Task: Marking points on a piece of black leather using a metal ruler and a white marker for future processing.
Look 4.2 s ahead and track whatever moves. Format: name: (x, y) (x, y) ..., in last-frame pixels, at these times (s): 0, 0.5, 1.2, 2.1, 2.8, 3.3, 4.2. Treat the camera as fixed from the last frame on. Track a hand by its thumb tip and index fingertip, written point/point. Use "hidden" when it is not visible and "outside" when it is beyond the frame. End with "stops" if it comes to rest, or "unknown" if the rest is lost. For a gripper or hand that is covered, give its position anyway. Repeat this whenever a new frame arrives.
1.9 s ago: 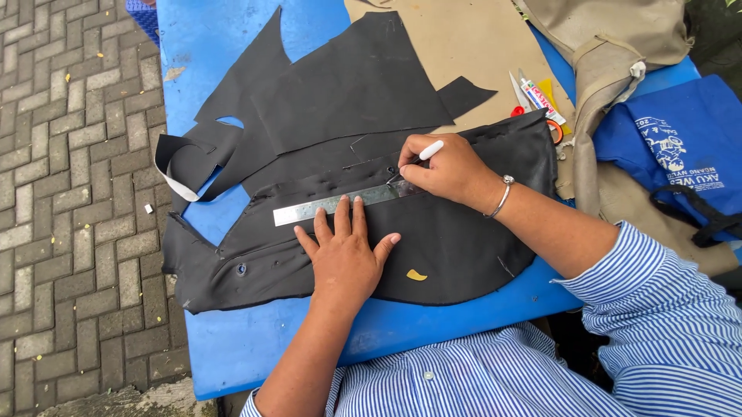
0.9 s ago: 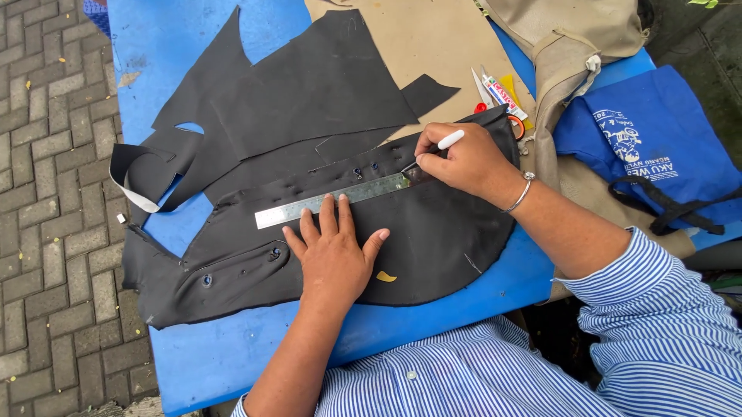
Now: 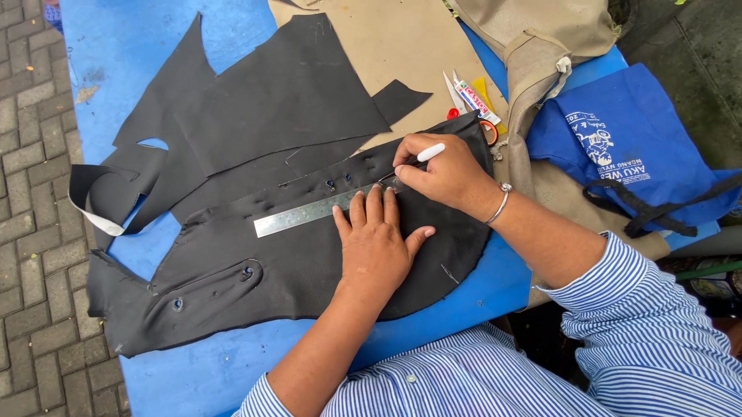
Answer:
black marker with white cap: (413, 162) (473, 150) (470, 149) (467, 151) (447, 159) (473, 148) (497, 165)
left hand: (433, 230)/(388, 193) (433, 225)/(397, 187) (437, 232)/(397, 191) (436, 225)/(395, 182) (437, 230)/(402, 186) (437, 230)/(402, 186) (429, 235)/(395, 185)
right hand: (400, 168)/(399, 166) (453, 155)/(452, 148) (453, 153)/(453, 149) (451, 154)/(452, 150) (431, 163)/(429, 159) (455, 153)/(453, 149) (478, 156)/(462, 129)

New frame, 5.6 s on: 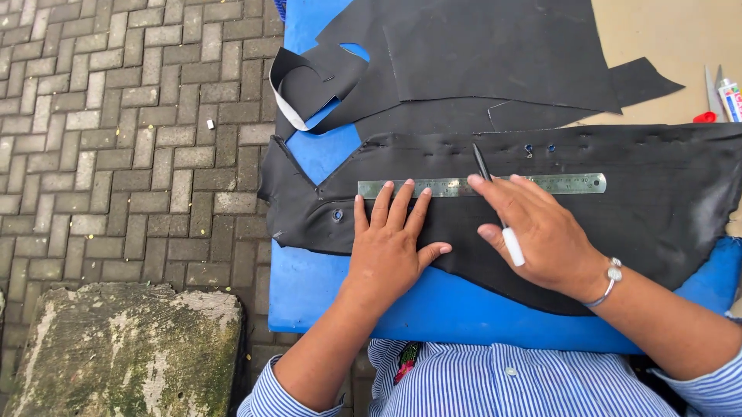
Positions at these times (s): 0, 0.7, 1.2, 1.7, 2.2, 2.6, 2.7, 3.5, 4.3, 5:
metal ruler: (481, 186) (463, 186) (464, 186) (465, 186) (465, 187) (488, 187) (489, 187) (492, 186) (558, 189) (554, 189)
black marker with white cap: (497, 205) (400, 152) (394, 157) (433, 156) (504, 161) (496, 163) (496, 163) (629, 167) (626, 168) (721, 173)
left hand: (449, 246)/(427, 193) (432, 240)/(404, 186) (433, 239)/(405, 187) (434, 237)/(408, 188) (436, 239)/(409, 189) (462, 239)/(432, 191) (464, 239)/(433, 191) (462, 235)/(435, 190) (539, 243)/(499, 191) (535, 243)/(498, 191)
right hand: (480, 230)/(476, 180) (378, 160)/(366, 155) (375, 161)/(363, 155) (415, 161)/(405, 157) (482, 169)/(470, 165) (478, 168)/(467, 167) (479, 168)/(468, 167) (607, 170)/(593, 170) (604, 169)/(594, 168) (694, 171)/(680, 170)

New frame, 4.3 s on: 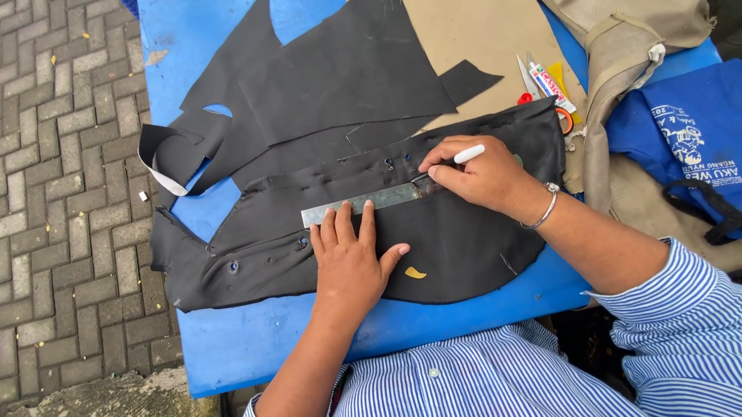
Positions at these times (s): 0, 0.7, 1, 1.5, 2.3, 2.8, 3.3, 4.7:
metal ruler: (412, 191) (412, 192) (412, 192) (424, 188) (423, 187) (392, 203) (315, 229) (318, 229)
black marker with white cap: (449, 162) (522, 147) (519, 145) (527, 142) (540, 154) (484, 179) (389, 211) (241, 225)
left hand: (407, 244)/(367, 205) (405, 245)/(368, 205) (410, 243)/(368, 205) (431, 236)/(384, 198) (424, 245)/(382, 198) (399, 260)/(362, 211) (311, 278)/(276, 237) (313, 279)/(275, 241)
right hand: (431, 167)/(426, 168) (501, 150)/(494, 152) (500, 150)/(493, 153) (507, 149)/(500, 150) (524, 158)/(505, 142) (482, 182)/(467, 177) (383, 214)/(369, 215) (233, 232)/(225, 224)

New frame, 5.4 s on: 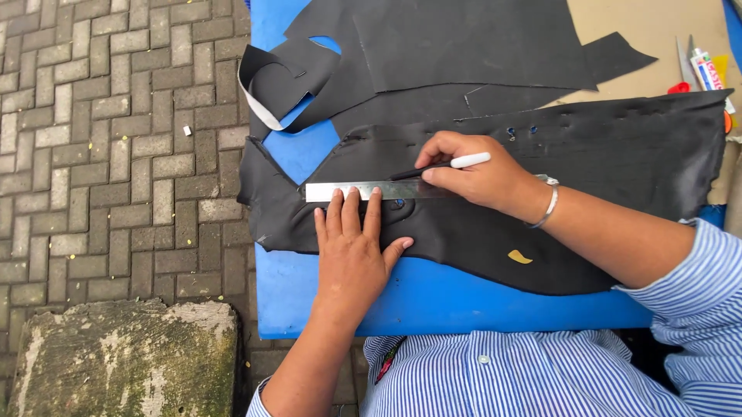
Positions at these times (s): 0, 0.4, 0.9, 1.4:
metal ruler: (424, 189) (425, 189) (467, 186) (473, 185)
black marker with white cap: (442, 166) (482, 168) (476, 166) (536, 162)
left hand: (410, 240)/(375, 192) (415, 240)/(378, 196) (471, 245)/(428, 195) (470, 241)/(437, 192)
right hand: (425, 173)/(421, 164) (466, 173)/(461, 165) (462, 170)/(461, 164) (525, 169)/(519, 165)

